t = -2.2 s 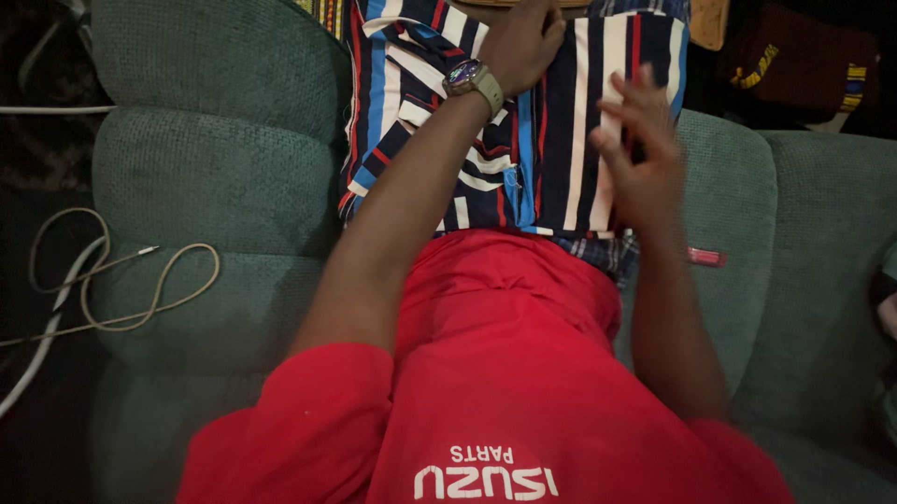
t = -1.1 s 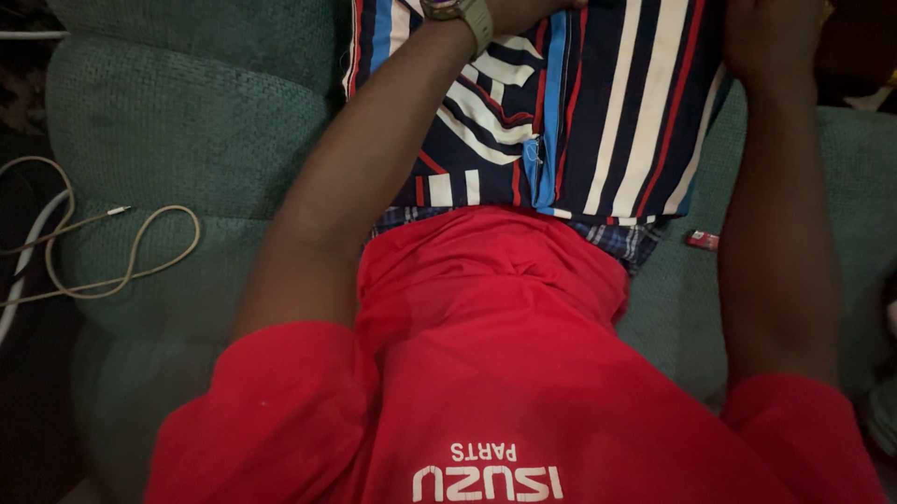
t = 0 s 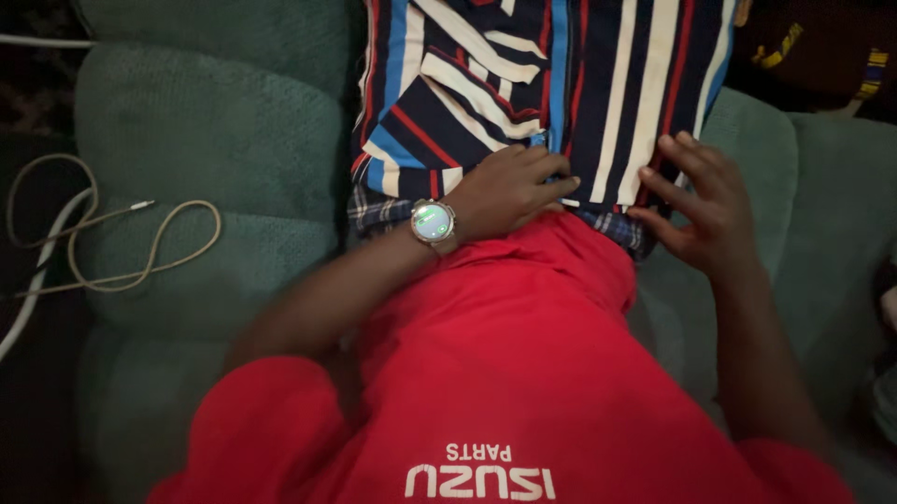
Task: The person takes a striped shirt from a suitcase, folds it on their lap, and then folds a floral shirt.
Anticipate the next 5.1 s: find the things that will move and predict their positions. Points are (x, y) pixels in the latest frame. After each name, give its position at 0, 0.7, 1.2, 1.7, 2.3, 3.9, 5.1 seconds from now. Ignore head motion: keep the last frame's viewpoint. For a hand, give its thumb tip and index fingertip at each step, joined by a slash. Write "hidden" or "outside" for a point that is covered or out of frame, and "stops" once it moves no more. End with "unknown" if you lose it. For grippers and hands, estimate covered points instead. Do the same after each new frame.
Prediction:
navy, white and blue striped shirt: (547, 87) (553, 89) (558, 85) (548, 78) (552, 102) (443, 102) (481, 90)
left hand: (562, 215)/(577, 184) (564, 203)/(572, 191) (587, 210)/(585, 168) (663, 233)/(680, 221) (704, 209)/(701, 205) (378, 178)/(368, 174) (399, 140)/(379, 91)
right hand: (633, 212)/(642, 171) (639, 197)/(637, 189) (649, 176)/(669, 124) (629, 55)/outside (737, 12)/outside (410, 2)/outside (400, 235)/(406, 132)

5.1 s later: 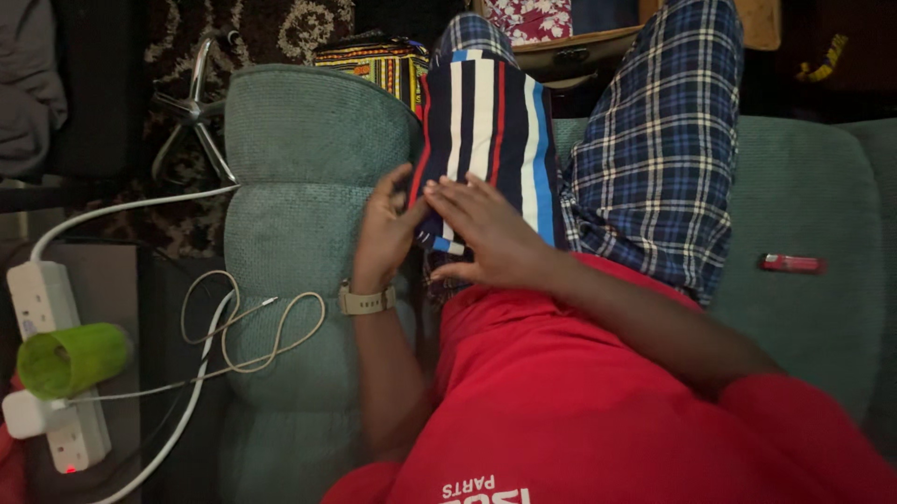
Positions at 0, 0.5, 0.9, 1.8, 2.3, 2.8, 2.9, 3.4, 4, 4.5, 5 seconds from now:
navy, white and blue striped shirt: (488, 143) (484, 115) (488, 107) (527, 41) outside (342, 28) (351, 34) (342, 70) (323, 63) (367, 5) (367, 5)
left hand: (429, 195)/(411, 160) (384, 151)/(399, 100) (437, 88)/(456, 65) unknown
right hand: (437, 272)/(430, 188) (491, 193)/(458, 159) (497, 163)/(497, 139) (567, 45)/(572, 28) outside outside (385, 1)/outside (361, 2)/outside (376, 61)/(341, 40) (484, 4)/outside outside

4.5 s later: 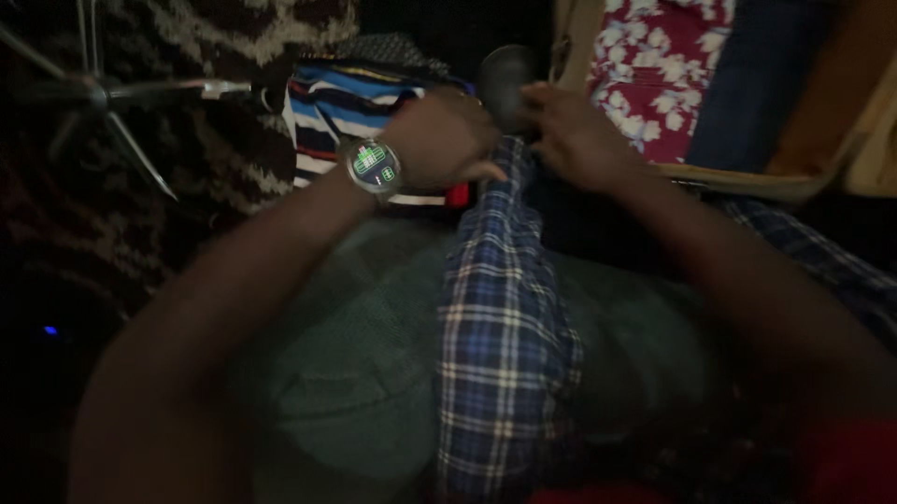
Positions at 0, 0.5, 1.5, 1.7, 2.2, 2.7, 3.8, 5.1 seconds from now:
red floral shirt: (659, 73) (659, 73) outside outside (651, 124) (597, 285) (674, 382) (657, 481)
left hand: (499, 186)/(472, 148) (659, 210)/(654, 179) (648, 224)/(643, 220) (657, 236)/(661, 220) (544, 123)/(575, 105) (532, 199)/(579, 173) (457, 339)/(533, 308) outside/(645, 389)
right hand: (541, 146)/(530, 107) (683, 86)/(696, 73) outside outside (678, 131)/(667, 90) (552, 400)/(553, 333) (651, 345)/(644, 288) (677, 330)/(623, 272)

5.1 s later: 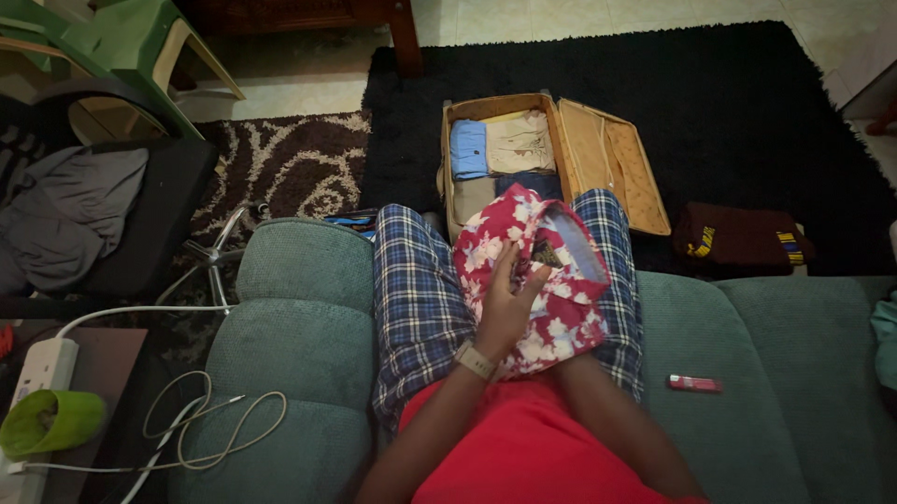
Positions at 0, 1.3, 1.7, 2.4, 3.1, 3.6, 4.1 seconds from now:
left hand: (545, 271)/(515, 241) (543, 240)/(535, 225) (543, 238)/(536, 225) (539, 260)/(548, 248) (546, 294)/(545, 270) (543, 286)/(542, 270) (534, 289)/(532, 274)
right hand: (544, 263)/(511, 247) (549, 272)/(533, 254) (540, 283)/(526, 264) (536, 281)/(522, 263) (547, 274)/(536, 260) (539, 281)/(526, 268) (533, 280)/(526, 263)

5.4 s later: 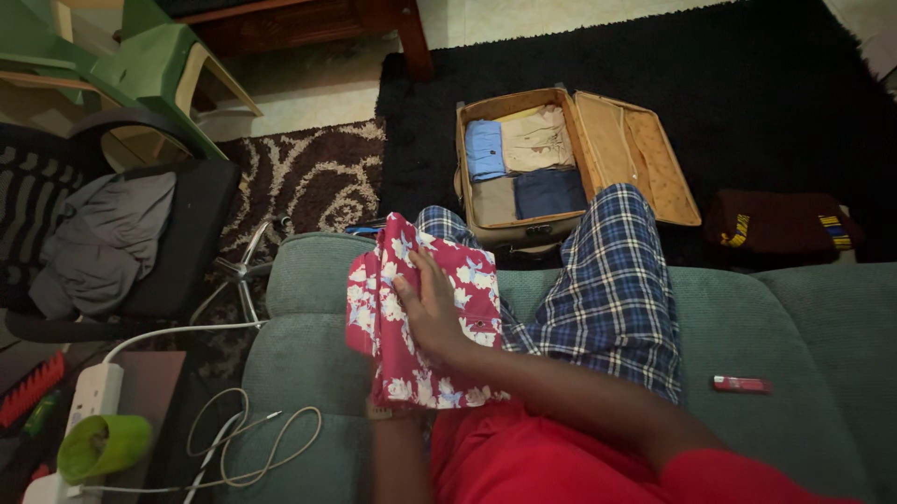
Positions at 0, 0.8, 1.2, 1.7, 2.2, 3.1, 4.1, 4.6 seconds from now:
red floral shirt: (428, 316) (436, 330) (436, 329) (440, 330) (428, 322) (483, 311) (499, 318) (499, 319)
left hand: (379, 302)/(394, 278) (370, 339)/(362, 304) (387, 342)/(373, 311) (432, 350)/(409, 321) (486, 363)/(478, 296) (579, 282)/(555, 231) (631, 326)/(603, 264) (579, 323)/(558, 269)
right hand: (402, 280)/(416, 253) (428, 309)/(433, 276) (430, 308)/(435, 277) (430, 308)/(433, 277) (440, 315)/(449, 269) (568, 278)/(535, 254) (609, 264)/(620, 231) (579, 280)/(587, 251)

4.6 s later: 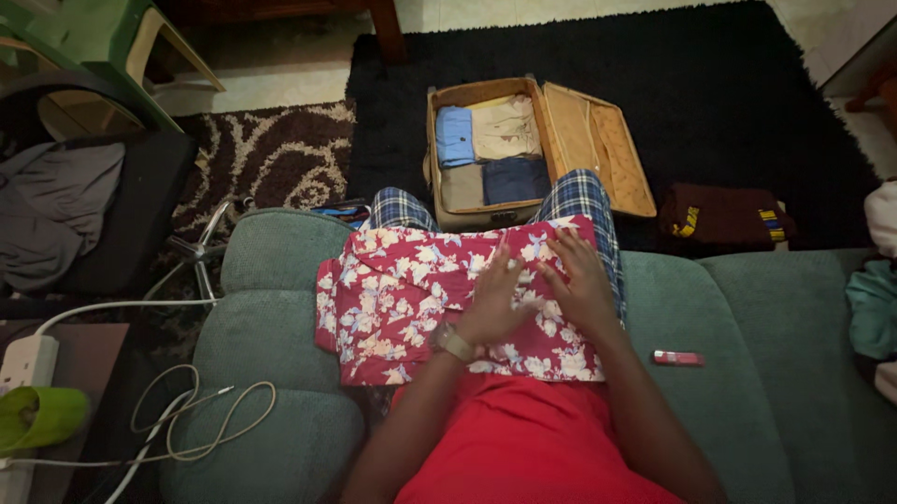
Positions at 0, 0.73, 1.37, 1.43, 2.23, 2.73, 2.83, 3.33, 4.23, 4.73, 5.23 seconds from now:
red floral shirt: (462, 304) (462, 303) (460, 303) (460, 304) (460, 301) (460, 303) (460, 302) (468, 303) (506, 302) (512, 299) (464, 300)
left hand: (539, 308)/(521, 257) (482, 305)/(498, 267) (487, 299)/(489, 263) (492, 303)/(496, 264) (523, 319)/(513, 280) (518, 313)/(487, 264) (520, 314)/(489, 263) (614, 329)/(606, 238) (619, 327)/(606, 264) (596, 317)/(570, 245) (533, 346)/(527, 281)
right hand: (541, 267)/(550, 240) (540, 270)/(548, 246) (540, 269)/(548, 248) (541, 268)/(549, 248) (553, 261)/(553, 245) (552, 261)/(553, 246) (554, 260)/(553, 245) (611, 247)/(592, 230) (662, 281)/(631, 260) (655, 275)/(636, 257) (524, 268)/(531, 238)

